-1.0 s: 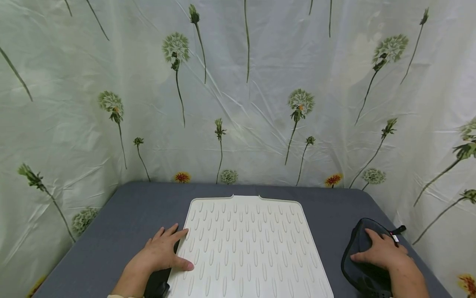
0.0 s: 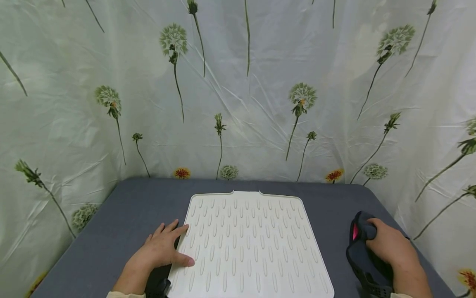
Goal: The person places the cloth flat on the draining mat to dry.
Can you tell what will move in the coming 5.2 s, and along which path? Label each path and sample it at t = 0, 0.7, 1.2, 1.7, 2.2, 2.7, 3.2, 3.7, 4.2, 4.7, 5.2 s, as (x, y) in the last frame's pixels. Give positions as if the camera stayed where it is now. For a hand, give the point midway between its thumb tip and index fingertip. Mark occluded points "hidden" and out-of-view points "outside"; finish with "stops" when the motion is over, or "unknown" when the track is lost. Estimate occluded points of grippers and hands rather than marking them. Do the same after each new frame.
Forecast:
dark blue cloth with black trim: (374, 252) (351, 234) (317, 228) (275, 229) (253, 229) (247, 233) (246, 240) (247, 242) (248, 242) (249, 244) (255, 245)
right hand: (368, 234) (349, 216) (316, 216) (275, 223) (254, 229) (245, 230) (235, 237) (233, 246) (234, 247) (247, 235) (271, 233)

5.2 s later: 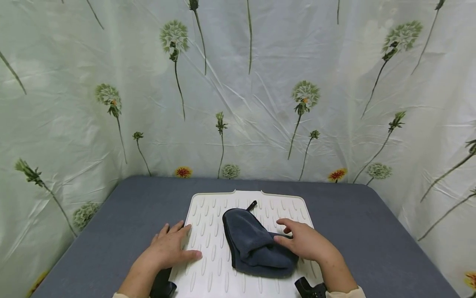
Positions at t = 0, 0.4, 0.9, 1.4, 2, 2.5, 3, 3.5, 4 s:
dark blue cloth with black trim: (257, 246) (257, 246) (257, 246) (257, 247) (255, 238) (251, 232) (252, 242) stops
left hand: (194, 242) (217, 253) (231, 266) (239, 268) (228, 257) (217, 249) (222, 250) (222, 221) (231, 208)
right hand: (273, 233) (277, 237) (288, 249) (281, 246) (287, 240) (293, 242) (287, 234) (288, 239) (280, 244)

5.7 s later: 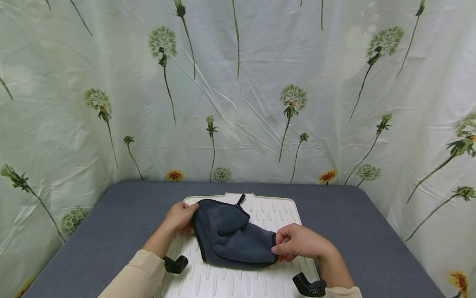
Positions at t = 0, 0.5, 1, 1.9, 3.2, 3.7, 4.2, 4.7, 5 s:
dark blue cloth with black trim: (233, 237) (235, 238) (235, 238) (239, 237) (231, 248) (234, 251) (235, 252) stops
left hand: (192, 212) (202, 232) (211, 263) (206, 252) (192, 252) (218, 226) (246, 223) (243, 214) (243, 207)
right hand: (275, 254) (277, 238) (273, 232) (273, 223) (270, 241) (266, 228) (265, 230) (276, 244) (284, 255)

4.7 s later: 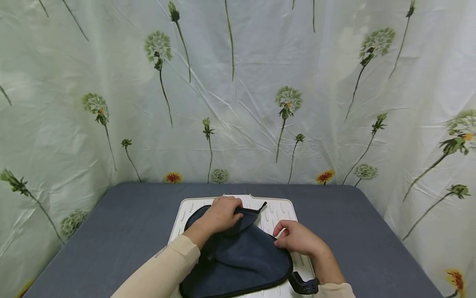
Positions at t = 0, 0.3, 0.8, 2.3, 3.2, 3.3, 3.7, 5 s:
dark blue cloth with black trim: (234, 254) (235, 253) (234, 252) (240, 250) (236, 249) (236, 249) (235, 248) (238, 243)
left hand: (240, 215) (240, 208) (229, 206) (256, 202) (227, 208) (223, 208) (199, 212) (190, 209)
right hand: (272, 245) (280, 255) (279, 269) (278, 247) (271, 228) (271, 227) (271, 217) (279, 201)

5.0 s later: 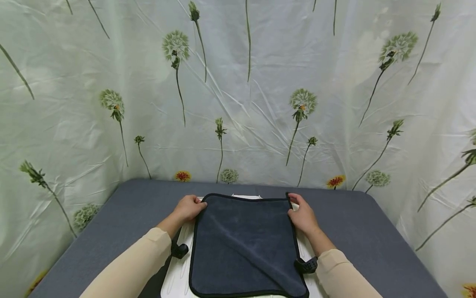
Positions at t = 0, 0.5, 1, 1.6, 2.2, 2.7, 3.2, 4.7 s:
left hand: (200, 208) (201, 229) (202, 266) (188, 272) (185, 280) (180, 284) (183, 270) (216, 212)
right hand: (289, 203) (289, 211) (287, 242) (295, 270) (296, 272) (298, 274) (297, 267) (274, 225)

